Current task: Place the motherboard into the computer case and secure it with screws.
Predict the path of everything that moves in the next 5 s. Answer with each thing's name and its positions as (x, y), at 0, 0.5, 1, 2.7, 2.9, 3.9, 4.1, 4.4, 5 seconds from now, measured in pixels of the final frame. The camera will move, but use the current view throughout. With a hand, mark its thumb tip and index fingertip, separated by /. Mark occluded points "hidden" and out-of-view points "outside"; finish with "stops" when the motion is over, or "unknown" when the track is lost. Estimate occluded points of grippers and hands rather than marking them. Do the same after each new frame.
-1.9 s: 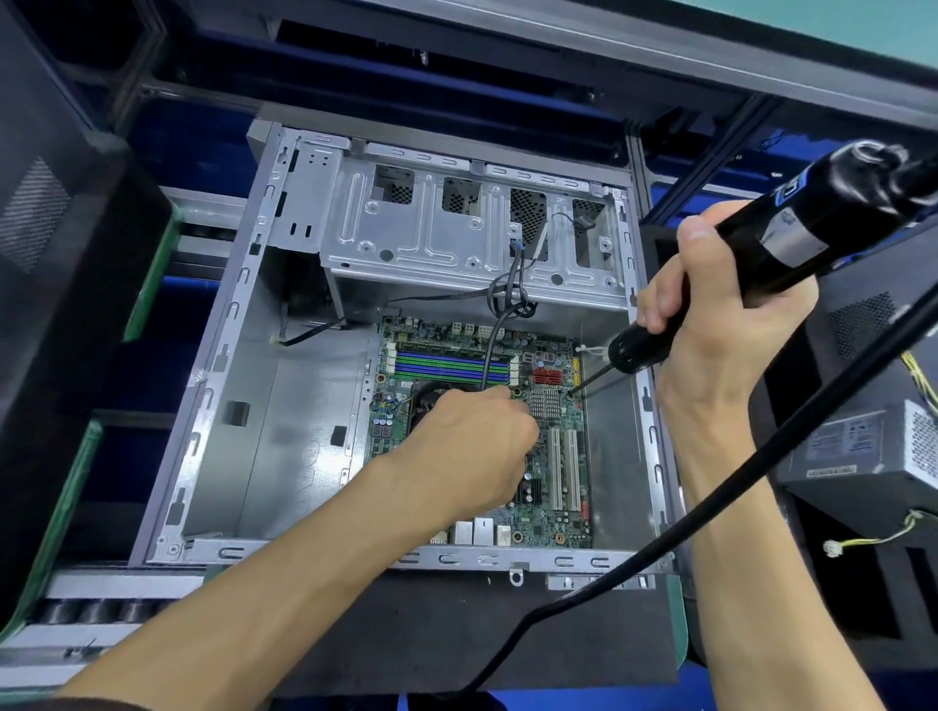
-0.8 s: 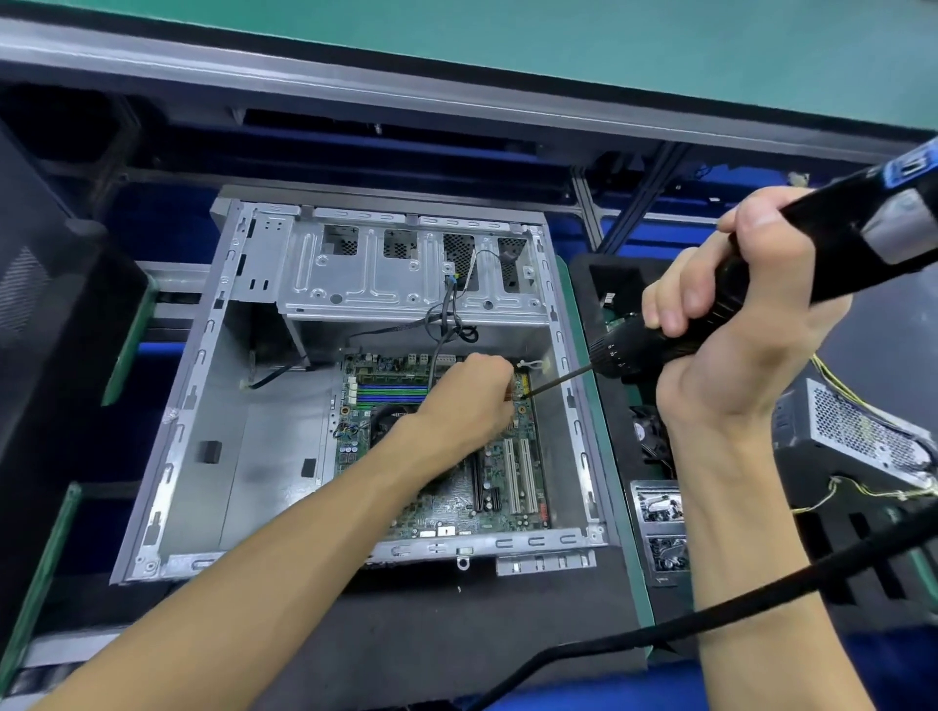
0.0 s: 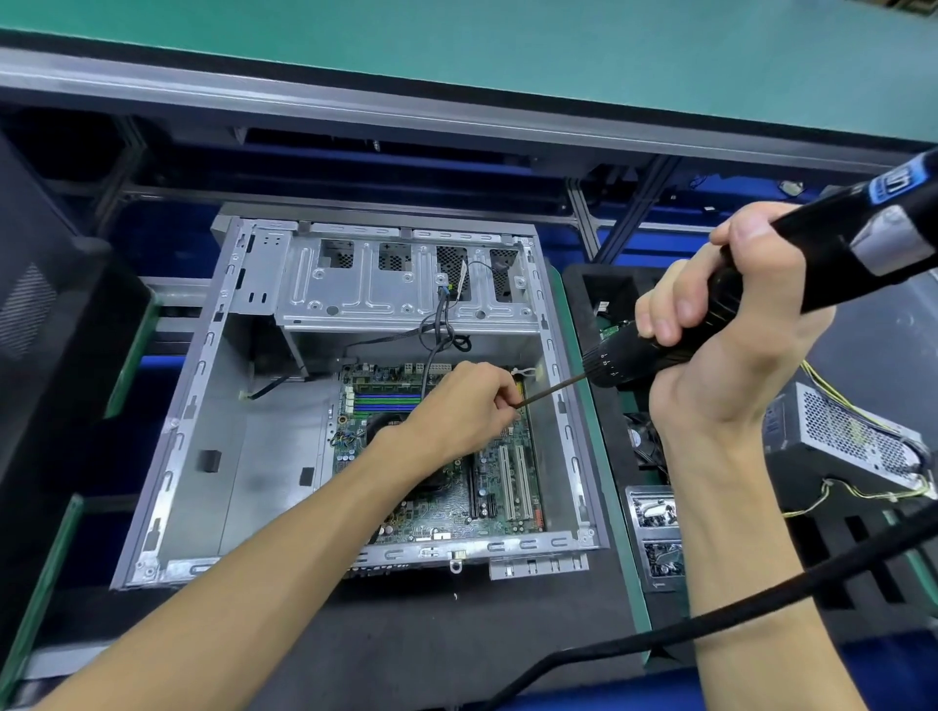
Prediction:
black corded electric screwdriver: (762, 289) (777, 287) (783, 289) hidden hidden hidden hidden hidden hidden
right hand: (726, 227)/(712, 252) (740, 224)/(724, 246) (747, 226)/(731, 248) unknown

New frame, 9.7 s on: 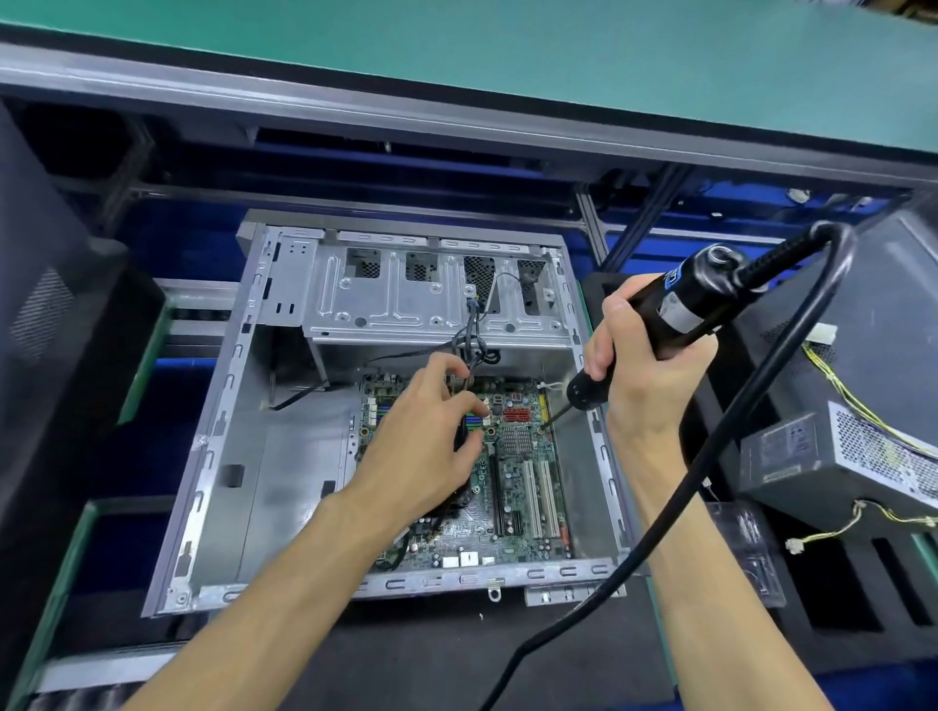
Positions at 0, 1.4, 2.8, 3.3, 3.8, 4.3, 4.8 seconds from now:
black corded electric screwdriver: (655, 328) (609, 312) (775, 364) hidden hidden hidden hidden
right hand: (607, 293)/(614, 310) (557, 293)/(563, 318) (746, 320)/(739, 331) unknown

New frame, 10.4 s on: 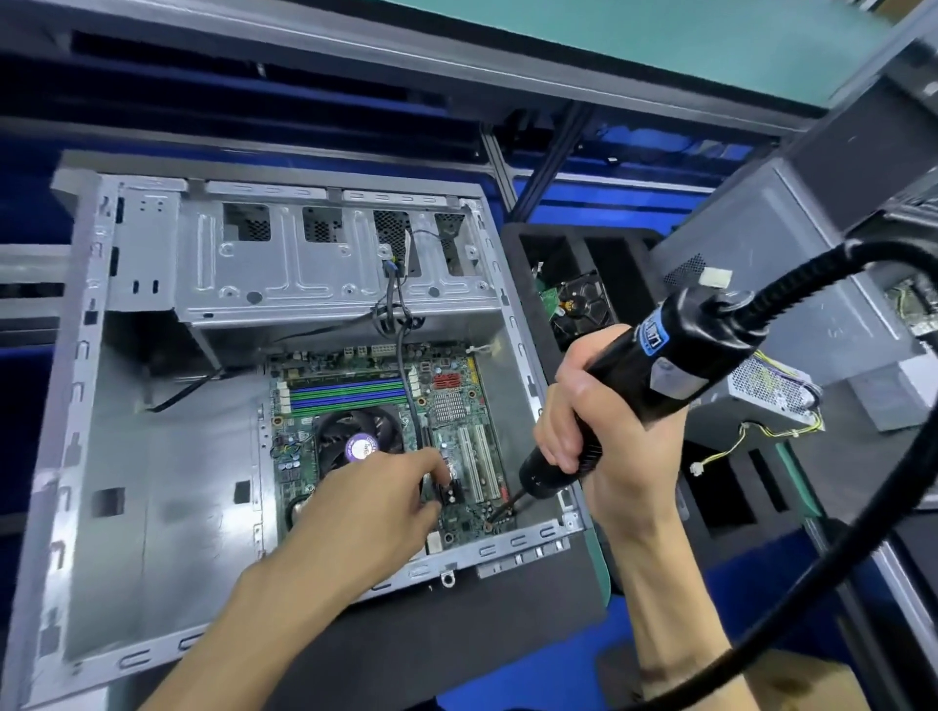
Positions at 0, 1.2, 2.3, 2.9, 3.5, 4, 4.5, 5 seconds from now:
black corded electric screwdriver: (633, 384) (601, 396) (605, 402) (611, 422) (765, 436) outside outside outside
left hand: (439, 494)/(447, 474) (437, 490)/(448, 470) (433, 492)/(446, 475) (437, 492)/(443, 480) (427, 482)/(432, 487) (470, 503)/(479, 522) (676, 543)/(671, 560) (690, 537)/(663, 533)
right hand: (554, 373)/(569, 391) (535, 390)/(549, 402) (537, 391)/(542, 400) (545, 400)/(559, 417) (738, 392)/(697, 390) outside outside/(921, 525) outside/(796, 682)

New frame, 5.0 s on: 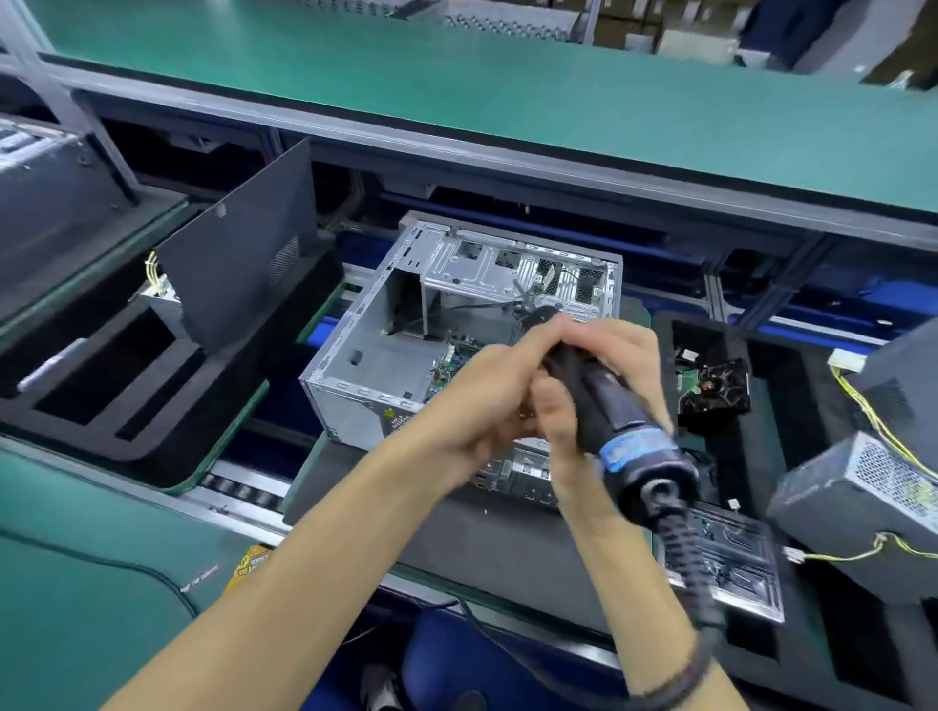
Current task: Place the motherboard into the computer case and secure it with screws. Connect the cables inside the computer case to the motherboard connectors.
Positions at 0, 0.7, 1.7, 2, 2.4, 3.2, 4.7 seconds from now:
black corded electric screwdriver: (601, 410) (231, 519) outside (28, 680) (36, 673) outside hidden
left hand: (576, 323)/(586, 356) (287, 430)/(283, 451) (20, 646)/(7, 677) (50, 632)/(29, 662) (52, 631)/(10, 683) (117, 445)/(135, 437) (446, 341)/(444, 342)
right hand: (553, 366)/(564, 328) (322, 450)/(303, 412) (31, 630)/(19, 618) (59, 622)/(46, 612) (53, 618)/(44, 608) (155, 428)/(142, 412) (517, 342)/(508, 346)

